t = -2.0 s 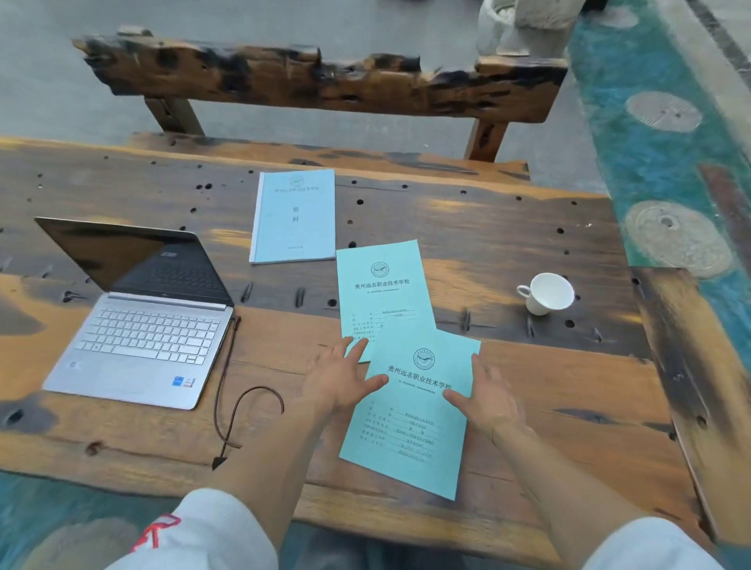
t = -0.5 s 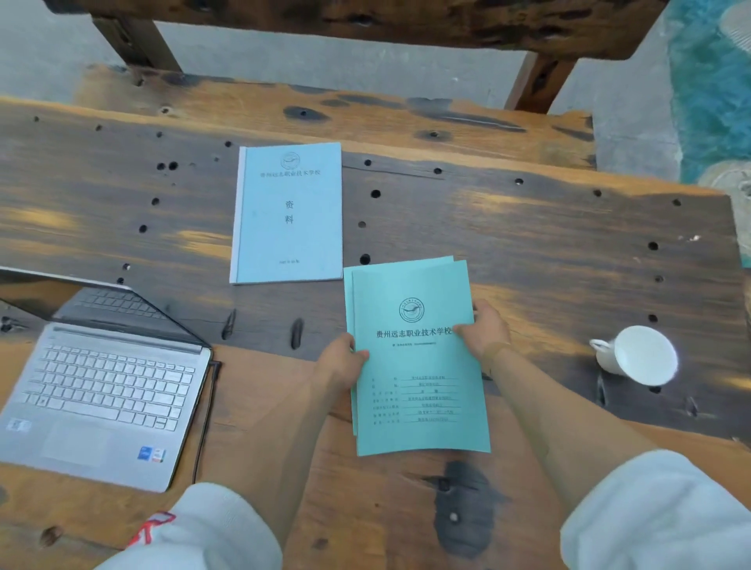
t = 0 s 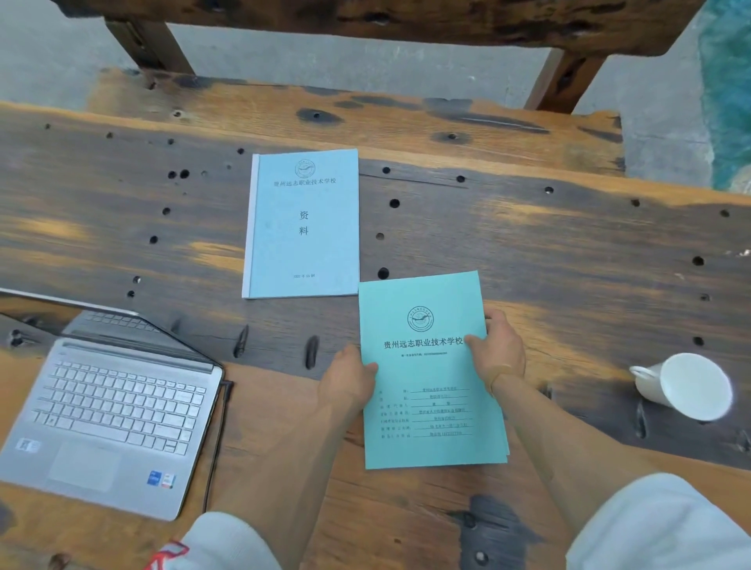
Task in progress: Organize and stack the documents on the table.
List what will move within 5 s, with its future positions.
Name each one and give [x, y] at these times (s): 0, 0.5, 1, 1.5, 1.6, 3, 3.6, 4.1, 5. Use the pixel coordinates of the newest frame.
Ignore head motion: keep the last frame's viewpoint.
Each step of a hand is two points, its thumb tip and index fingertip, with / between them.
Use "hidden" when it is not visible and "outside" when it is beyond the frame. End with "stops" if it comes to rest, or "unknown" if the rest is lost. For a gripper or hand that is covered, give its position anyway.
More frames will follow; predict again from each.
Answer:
green booklet: [429, 370] [435, 374] [394, 335] [315, 237] [307, 231] [386, 381] outside outside outside
left hand: [370, 361]/[360, 361] [388, 361]/[379, 361] [351, 317]/[347, 313] [267, 228]/[258, 222] [261, 224]/[255, 220] [347, 384]/[336, 350] outside/[423, 564] outside outside
right hand: [471, 335]/[482, 313] [463, 344]/[477, 340] [432, 312]/[438, 305] [355, 219]/[349, 208] [351, 213]/[343, 202] [429, 391]/[440, 364] outside outside outside

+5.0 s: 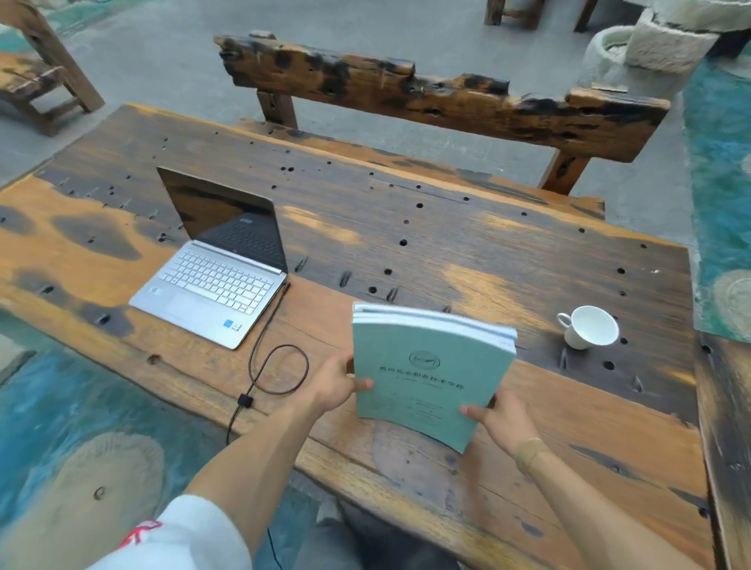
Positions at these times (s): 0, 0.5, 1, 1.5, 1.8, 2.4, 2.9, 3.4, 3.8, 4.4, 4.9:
green booklet: [425, 383] [318, 404] outside outside outside outside outside outside outside outside outside
left hand: [367, 385]/[375, 362] [263, 407]/[258, 387] outside outside outside outside outside outside outside outside outside
right hand: [463, 409]/[465, 393] [366, 400]/[361, 385] [102, 564]/[106, 539] outside outside outside outside outside outside outside outside

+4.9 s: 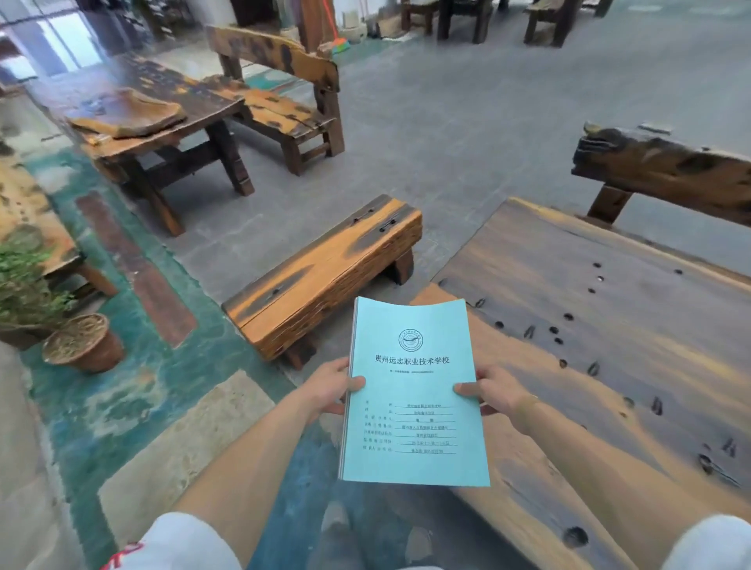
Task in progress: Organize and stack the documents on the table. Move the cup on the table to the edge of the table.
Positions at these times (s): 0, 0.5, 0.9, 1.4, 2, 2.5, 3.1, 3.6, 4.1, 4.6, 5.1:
green booklet: [414, 391] [435, 354] [430, 353] [434, 358] [432, 357] [431, 356] [434, 351] [434, 351] hidden hidden hidden
left hand: [362, 380]/[365, 361] [397, 334]/[403, 323] [400, 333]/[407, 324] [404, 337]/[407, 335] [398, 333]/[396, 340] [397, 330]/[395, 337] [453, 331]/[459, 312] [611, 477]/[637, 434] outside unknown
right hand: [457, 386]/[454, 380] [474, 370]/[473, 365] [461, 376]/[463, 370] [463, 380]/[469, 380] [456, 387]/[466, 385] [448, 388]/[462, 388] [495, 384]/[532, 383] outside unknown

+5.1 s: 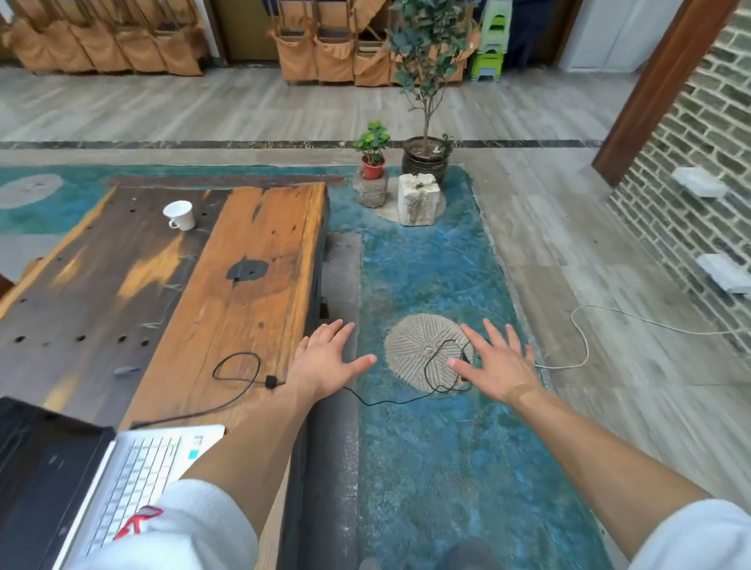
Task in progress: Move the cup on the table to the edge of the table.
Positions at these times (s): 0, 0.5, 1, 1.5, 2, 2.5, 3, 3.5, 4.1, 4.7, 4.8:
white cup: [180, 215] [180, 215] [180, 215] [180, 215] [180, 215] [180, 215] [180, 215] [180, 215] [183, 218] [202, 193] [210, 191]
left hand: [372, 355]/[349, 321] [416, 266]/[392, 246] [441, 205]/[416, 193] [397, 180]/[374, 173] [280, 163]/[256, 166] [217, 181]/[188, 188] [193, 197]/[167, 209] [178, 217]/[156, 223] [173, 225]/[174, 228] [200, 198]/[200, 206] [207, 197]/[206, 204]
right hand: [448, 359]/[463, 324] [476, 268]/[486, 246] [492, 208]/[498, 192] [442, 177]/[446, 164] [315, 152]/[312, 141] [241, 156]/[231, 147] [204, 172]/[189, 166] [194, 198]/[176, 195] [197, 215]/[177, 212] [219, 190]/[196, 187] [226, 188]/[203, 186]

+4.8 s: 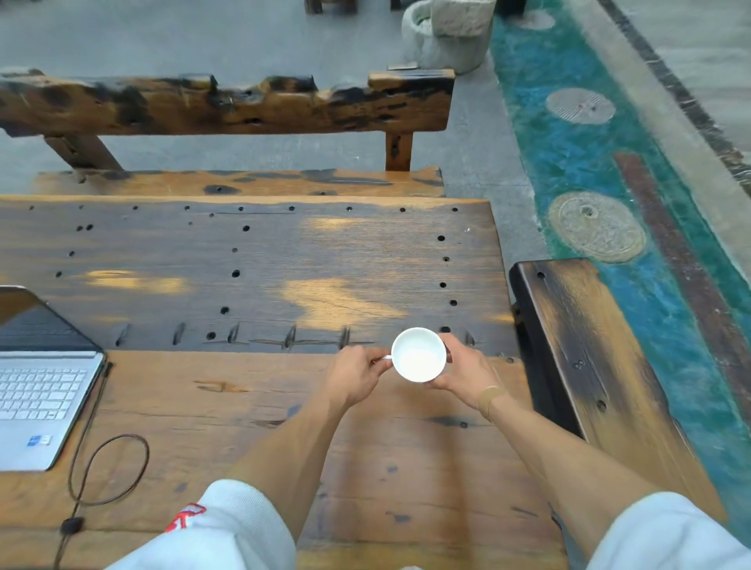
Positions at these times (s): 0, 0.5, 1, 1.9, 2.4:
white cup: [419, 355] [399, 437] [458, 497] [543, 558] [542, 553]
left hand: [391, 358]/[392, 354] [366, 445]/[372, 433] [425, 506]/[426, 493] [509, 562]/[504, 545] [508, 557]/[504, 545]
right hand: [423, 385]/[432, 340] [402, 483]/[413, 422] [467, 546]/[471, 470] outside/[555, 533] outside/[553, 528]

